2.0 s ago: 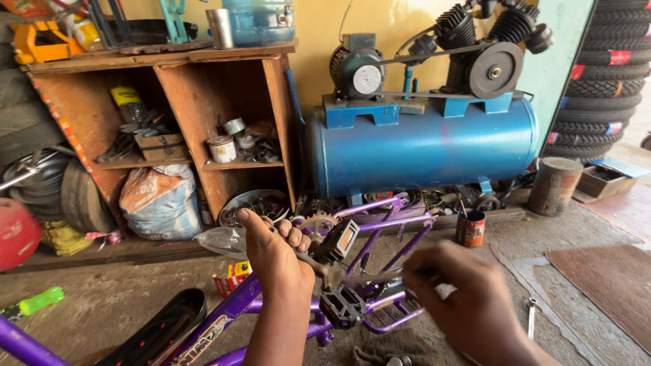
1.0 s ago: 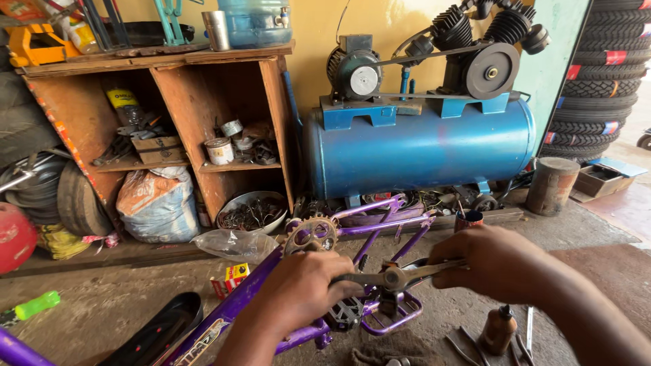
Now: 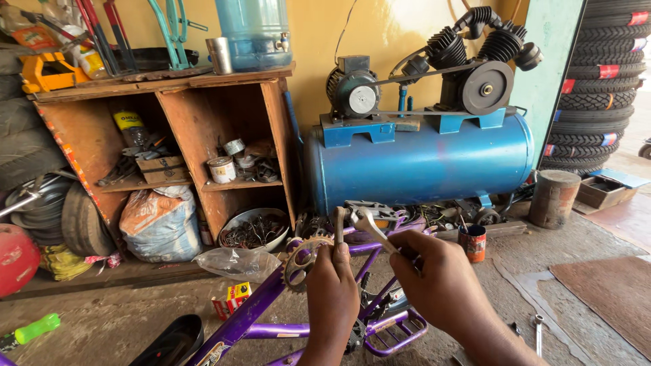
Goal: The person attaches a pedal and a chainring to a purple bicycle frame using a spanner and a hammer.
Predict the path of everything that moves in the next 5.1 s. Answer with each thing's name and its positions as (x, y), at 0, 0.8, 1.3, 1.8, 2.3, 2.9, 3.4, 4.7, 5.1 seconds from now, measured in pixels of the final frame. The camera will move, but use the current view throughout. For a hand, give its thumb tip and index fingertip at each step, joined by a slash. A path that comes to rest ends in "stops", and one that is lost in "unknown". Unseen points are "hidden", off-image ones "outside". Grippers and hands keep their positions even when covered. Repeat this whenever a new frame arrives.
crank arm with black pedal: (344, 224) (370, 265) (376, 263) (375, 251) (366, 258) (391, 252) (395, 240) (325, 255) (308, 261)
steel open-ended spanner: (380, 235) (399, 288) (407, 287) (414, 299) (408, 297) (401, 305) hidden hidden outside
left hand: (342, 247)/(349, 264) (334, 237)/(346, 238) (362, 252)/(393, 272) (374, 255)/(385, 253) (330, 239)/(370, 250) (358, 243)/(389, 265) (380, 262)/(388, 265) (330, 267)/(332, 280) (324, 280)/(320, 287)
right hand: (394, 258)/(390, 245) (388, 258)/(369, 258) (384, 255)/(366, 274) (385, 253)/(365, 272) (393, 259)/(361, 269) (410, 256)/(380, 278) (392, 262)/(390, 281) outside outside

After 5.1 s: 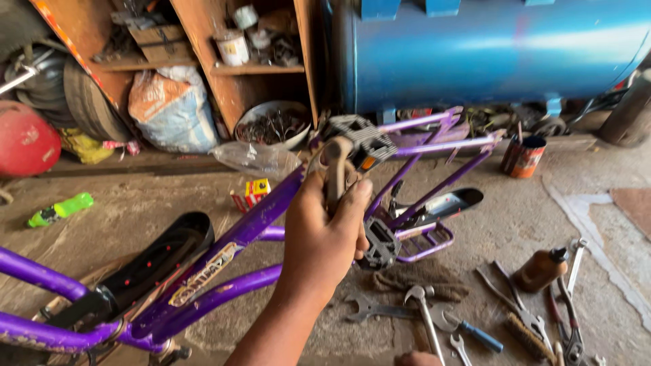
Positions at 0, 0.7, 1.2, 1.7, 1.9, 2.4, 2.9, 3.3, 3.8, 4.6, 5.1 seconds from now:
crank arm with black pedal: (342, 153) (234, 99) (194, 68) (247, 64) (249, 75) (273, 67) (272, 70) (318, 75) (318, 85) (310, 83) (311, 84)
small metal cotter pin: hidden (328, 126) (263, 98) (294, 96) (319, 90) (365, 78) (390, 129) (402, 86) (375, 95) (343, 123) (339, 124)
left hand: (364, 180)/(356, 189) (272, 131)/(283, 136) (237, 87)/(252, 104) (277, 80)/(286, 102) (277, 82)/(283, 113) (287, 78)/(305, 91) (293, 81)/(305, 78) (331, 96)/(341, 93) (335, 111)/(339, 115) (332, 113)/(325, 112) (327, 110)/(323, 114)
right hand: (403, 353)/(401, 349) (342, 117)/(343, 123) (293, 82)/(285, 98) (303, 91)/(300, 96) (326, 65)/(322, 68) (372, 86)/(374, 89) (398, 124)/(398, 131) (405, 91)/(403, 96) (381, 100)/(379, 86) (347, 120)/(351, 114) (348, 130)/(349, 125)

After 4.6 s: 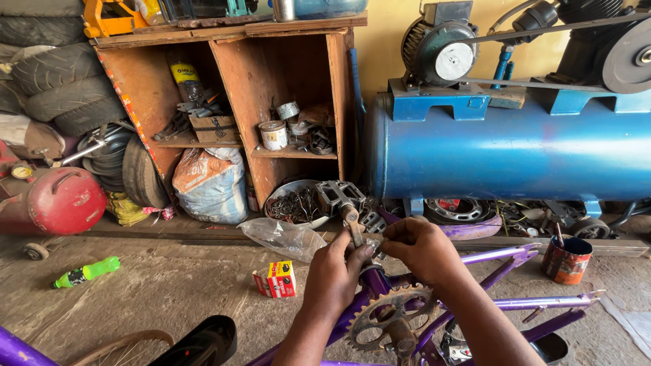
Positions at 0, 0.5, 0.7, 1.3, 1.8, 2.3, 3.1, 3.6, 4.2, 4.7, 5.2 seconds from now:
crank arm with black pedal: (348, 211) (348, 210) (352, 210) (357, 210) (357, 211) (350, 215) (350, 209) (356, 214) (351, 213) (353, 215) (329, 231)
claw hammer: outside outside outside outside outside outside outside outside (468, 280) (429, 282) (437, 254)
left hand: (370, 245)/(362, 240) (364, 240)/(359, 239) (366, 241)/(360, 245) (371, 241)/(360, 249) (369, 242)/(360, 247) (371, 251)/(361, 243) (362, 244)/(352, 248) (368, 244)/(364, 245) (360, 248)/(354, 237) (362, 251)/(358, 247) (352, 251)/(348, 258)
right hand: (383, 246)/(386, 237) (384, 256)/(384, 248) (384, 257)/(384, 249) (383, 258)/(386, 253) (389, 261)/(384, 257) (429, 236)/(433, 233) outside (527, 274)/(520, 272) (470, 267)/(463, 272) (451, 277)/(443, 277) (430, 247)/(429, 237)

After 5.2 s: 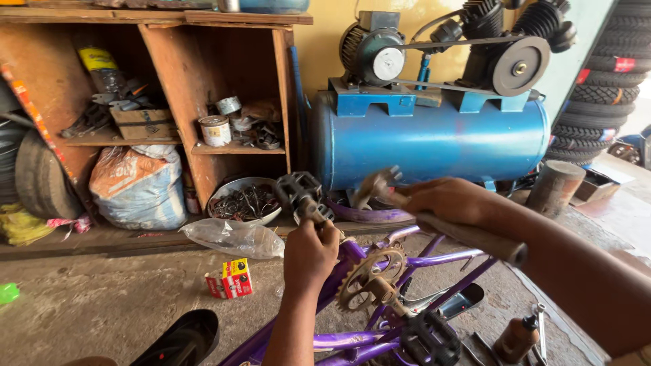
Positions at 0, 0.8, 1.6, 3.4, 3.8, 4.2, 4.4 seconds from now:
crank arm with black pedal: (307, 206) (291, 238) (289, 239) (363, 223) stops
claw hammer: (412, 206) (391, 166) (387, 181) hidden hidden (431, 200) (413, 183)
left hand: (330, 221)/(325, 229) (320, 232)/(338, 247) (315, 228)/(330, 251) (335, 227)/(339, 234) (333, 231)/(343, 242) (339, 233)/(347, 239) (339, 232)/(347, 238)
right hand: (402, 205)/(397, 201) (408, 196)/(412, 192) (406, 202)/(411, 193) unknown

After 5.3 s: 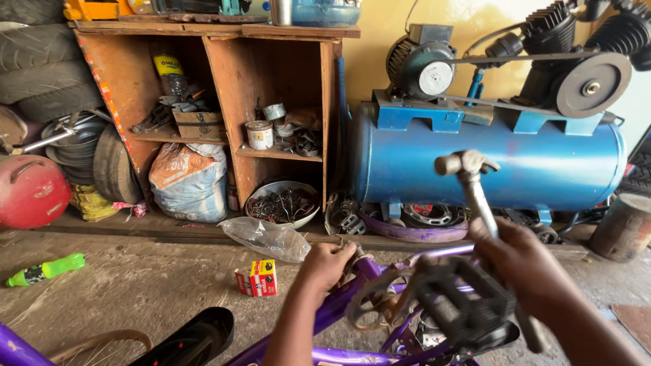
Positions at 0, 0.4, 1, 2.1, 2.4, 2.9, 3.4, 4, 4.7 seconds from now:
crank arm with black pedal: (344, 254) (314, 252) (300, 240) (332, 214) (349, 200) (354, 200) (346, 205) (347, 199) (343, 201)
claw hammer: (478, 201) (477, 209) (417, 193) (312, 235) (334, 231) (338, 222) (298, 194) (345, 237) (344, 246)
left hand: (354, 250)/(351, 268) (351, 254)/(353, 250) (364, 213)/(365, 220) (336, 224)/(328, 223) (359, 239)/(349, 240) (352, 223)/(339, 226) (313, 200)/(297, 189) (361, 232)/(356, 231) (359, 238)/(353, 234)
right hand: (472, 230)/(476, 251) (467, 256)/(485, 265) (421, 228)/(432, 240) (362, 243)/(368, 246) (366, 246)/(369, 249) (369, 246)/(372, 249) (368, 242)/(370, 251) (370, 244)/(372, 251) (376, 247)/(372, 241)

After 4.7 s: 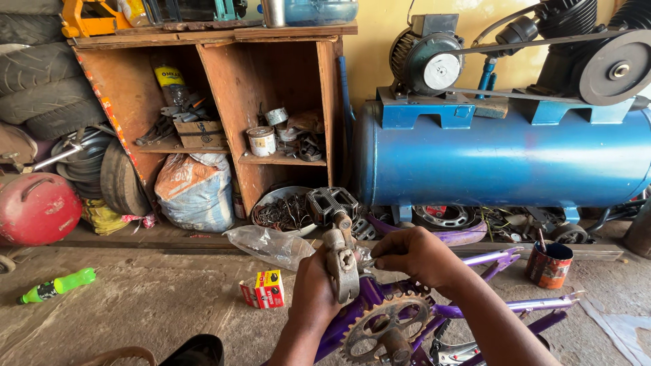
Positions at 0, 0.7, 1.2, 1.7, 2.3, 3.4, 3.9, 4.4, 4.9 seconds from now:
crank arm with black pedal: (339, 216) (346, 215) (342, 216) (351, 218) (360, 218) (300, 262) (298, 268) (291, 265) (293, 260)
claw hammer: (342, 266) (348, 266) (341, 267) (294, 203) (509, 138) (403, 246) (415, 233) (446, 152) (555, 57)
left hand: (358, 258)/(352, 252) (348, 254)/(349, 256) (347, 255)/(353, 249) (337, 186)/(301, 168) (371, 248)/(368, 261) (325, 265)/(331, 271) (322, 267)/(328, 274) (310, 261)/(316, 265) (311, 261)/(316, 266)
right hand: (378, 265)/(375, 258) (376, 266)/(380, 261) (379, 272)/(369, 264) (317, 301)/(309, 268) (483, 184)/(483, 192) (433, 264)/(423, 236) (439, 253)/(434, 231) (451, 186)/(451, 182) (490, 121)/(501, 123)

